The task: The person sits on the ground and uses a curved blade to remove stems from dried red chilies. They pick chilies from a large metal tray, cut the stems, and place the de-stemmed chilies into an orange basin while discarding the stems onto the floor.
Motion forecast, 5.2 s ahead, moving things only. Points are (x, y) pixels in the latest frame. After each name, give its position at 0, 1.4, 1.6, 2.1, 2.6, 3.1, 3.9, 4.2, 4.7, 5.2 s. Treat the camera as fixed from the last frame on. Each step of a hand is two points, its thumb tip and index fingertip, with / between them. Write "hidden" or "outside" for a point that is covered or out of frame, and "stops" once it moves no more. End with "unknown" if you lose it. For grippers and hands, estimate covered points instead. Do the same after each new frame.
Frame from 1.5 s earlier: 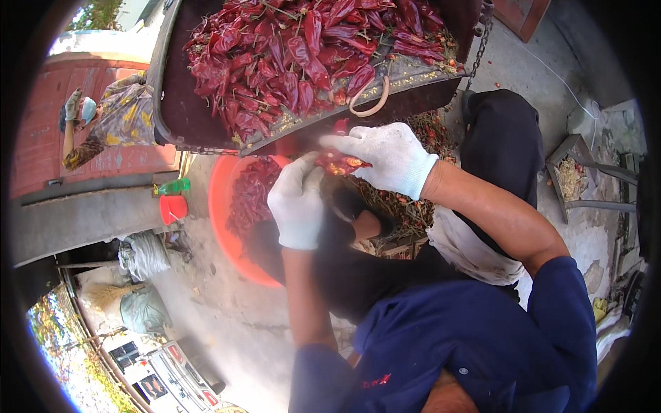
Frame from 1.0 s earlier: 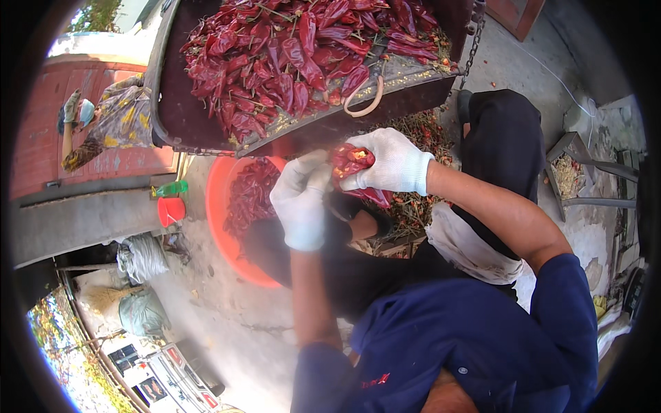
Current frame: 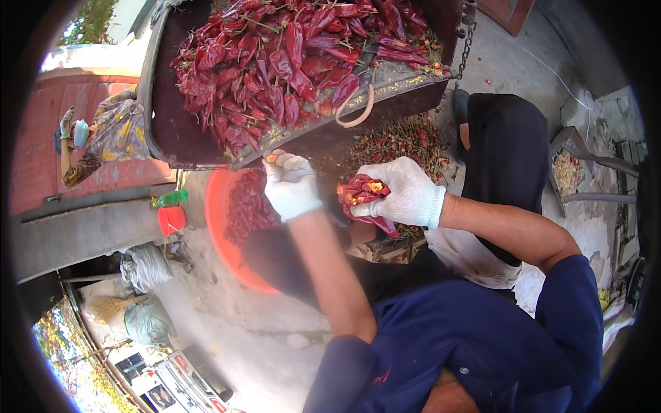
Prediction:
bunch of dried red chilies: (364, 196) (341, 124) (204, 184) hidden hidden hidden hidden hidden hidden hidden
dried red chili: hidden (272, 219) (278, 249) (285, 234) (320, 236) (333, 229) (387, 147) (435, 95) (430, 66) (415, 89)
left hand: (263, 160)/(272, 159) (287, 229)/(286, 217) (286, 261)/(282, 248) (301, 249)/(297, 244) (318, 246)/(310, 231) (323, 232)/(321, 225) (287, 211)/(297, 207) (319, 199)/(321, 196) (316, 200)/(310, 190) (278, 93)/(272, 92)
right hand: (353, 209)/(356, 188) (321, 130)/(321, 112) (213, 216)/(214, 162) (279, 258)/(283, 229) (324, 245)/(330, 235) (336, 243)/(340, 228) (389, 159)/(374, 151) (438, 103)/(423, 96) (412, 69)/(414, 73) (388, 67)/(388, 79)

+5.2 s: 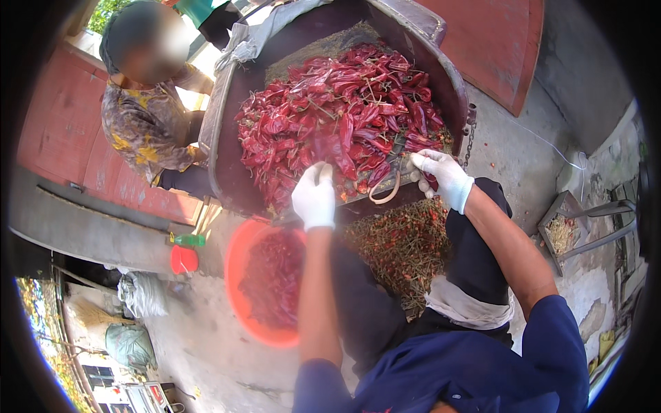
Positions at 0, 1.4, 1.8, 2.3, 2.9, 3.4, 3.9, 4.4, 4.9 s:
handful of dried red chilies: hidden hidden (402, 176) (381, 175) (381, 185) (378, 183) (394, 172) (408, 175) (419, 185)
left hand: (324, 169)/(318, 166) (363, 181)/(361, 169) (344, 171)/(334, 169) (373, 182)/(370, 174) (376, 182)/(374, 181) (350, 182)/(359, 179) (328, 181)/(333, 179) (355, 181)/(348, 175) (367, 167)/(356, 167)
right hand: (412, 158)/(410, 167) (390, 190)/(382, 184) (390, 178)/(385, 177) (376, 183)/(372, 179) (380, 193)/(378, 182) (384, 183)/(377, 180) (395, 177)/(383, 167) (413, 180)/(398, 172) (405, 172)/(404, 179)

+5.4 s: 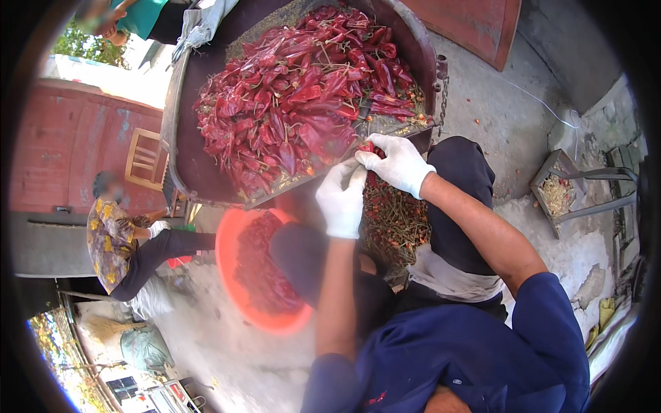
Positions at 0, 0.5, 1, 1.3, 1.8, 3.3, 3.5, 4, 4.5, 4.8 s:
handful of dried red chilies: (370, 151) (371, 168) (386, 160) (386, 164) (376, 152) (384, 150) (391, 171) (410, 184) (507, 145) (522, 121)
left hand: (355, 169)/(351, 161) (355, 161)/(356, 162) (340, 166)/(333, 161) (347, 164)/(343, 161) (364, 169)/(357, 165) (363, 172)/(355, 158) (369, 175)/(361, 162) (372, 169)/(387, 167) (406, 200)/(409, 195) (433, 202)/(434, 189)
right hand: (359, 157)/(370, 155) (365, 175)/(371, 170) (381, 156)/(382, 160) (385, 161)/(377, 159) (359, 161)/(362, 156) (373, 162)/(372, 149) (383, 183)/(378, 166) (405, 194)/(405, 180) (493, 145)/(495, 135) (531, 108)/(518, 118)

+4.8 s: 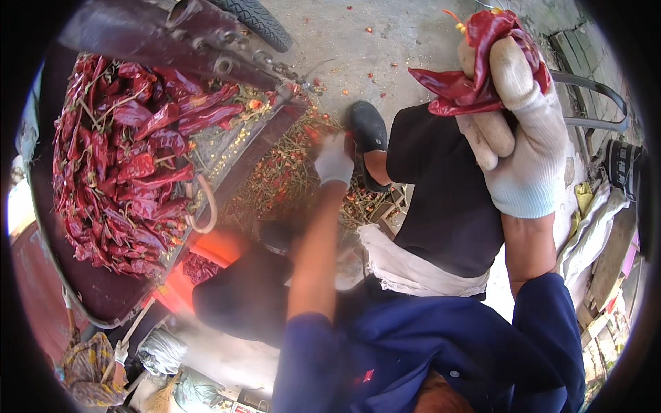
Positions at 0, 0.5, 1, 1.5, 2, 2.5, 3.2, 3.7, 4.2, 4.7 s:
handful of dried red chilies: (485, 67) (480, 64) (340, 162) (289, 299) (262, 312) (259, 304) (280, 314) (277, 326) (281, 338) (289, 331)
dried red chili: hidden hidden (310, 185) (262, 263) hidden hidden hidden hidden hidden hidden
left hand: (347, 148)/(342, 133) (351, 149)/(350, 147) (296, 184)/(300, 181) (237, 266)/(246, 256) (238, 300)/(248, 290) (245, 306)/(235, 286) (227, 320)/(226, 308) (247, 329)/(237, 328) (285, 347)/(263, 344) (270, 336)/(255, 330)
right hand: (515, 42)/(472, 57) (499, 35)/(463, 44) (318, 188)/(290, 139) (290, 308)/(245, 288) (269, 332)/(223, 330) (259, 321)/(229, 314) (274, 329)/(254, 301) (267, 341)/(256, 304) (269, 352)/(256, 318) (281, 346)/(262, 318)

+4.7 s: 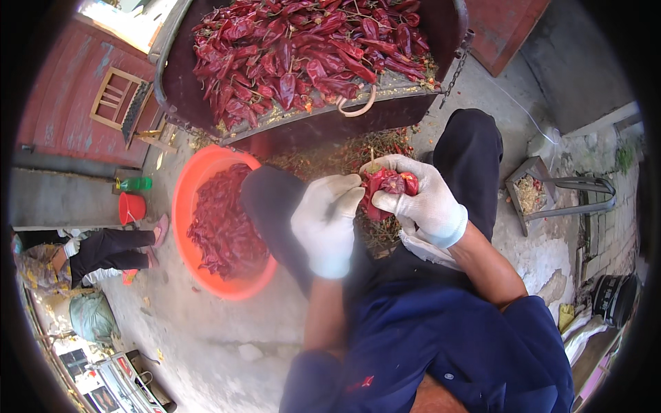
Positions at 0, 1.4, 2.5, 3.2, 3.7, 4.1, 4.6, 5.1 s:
handful of dried red chilies: (386, 189) (391, 193) (403, 188) (391, 136) (396, 157) (391, 183) (404, 183) (392, 205)
left hand: (359, 192)/(349, 180) (356, 180)/(362, 174) (342, 108)/(339, 93) (361, 142)/(358, 137) (366, 165)/(362, 148) (366, 159)/(370, 167) (372, 171)/(368, 151) (342, 152)/(354, 156)
right hand: (370, 198)/(366, 173) (379, 206)/(373, 195) (394, 201)/(392, 184) (367, 147)/(372, 134) (376, 173)/(378, 164) (383, 194)/(388, 184) (385, 199)/(380, 191) (386, 214)/(390, 201)

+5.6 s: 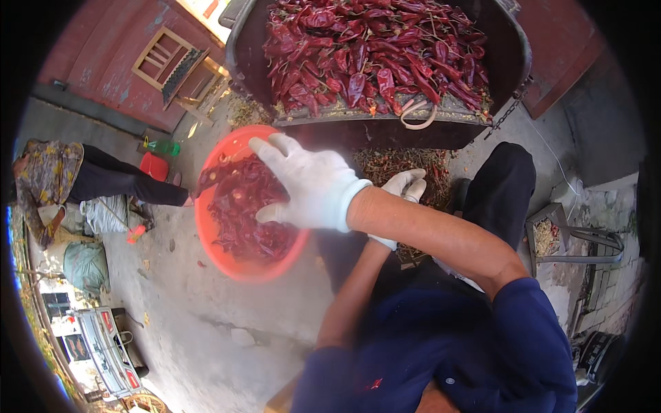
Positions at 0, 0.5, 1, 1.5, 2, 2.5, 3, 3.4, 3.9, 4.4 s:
dried red chili: hidden (419, 84) (422, 93) (405, 164) (412, 191) (404, 194) (424, 167) (431, 154) (411, 134) (411, 151)
dried red chili: hidden hidden hidden hidden hidden hidden hidden hidden (394, 125) (403, 145)
left hand: (417, 181)/(414, 171) (375, 168)/(378, 164) (383, 162)/(379, 145) (405, 173)/(408, 155) (410, 193)/(406, 187) (402, 182)/(405, 177) (390, 147)/(379, 130) (346, 94)/(328, 87) (389, 131)/(382, 130) (397, 146)/(395, 138)
right hand: (263, 214)/(264, 149) (421, 100)/(429, 86) (424, 95)/(425, 95) (424, 160)/(424, 162) (426, 183)/(436, 188) (451, 133)/(442, 145) (411, 138)/(402, 142) (412, 132)/(404, 129) (395, 133)/(394, 123) (401, 154)/(403, 143)

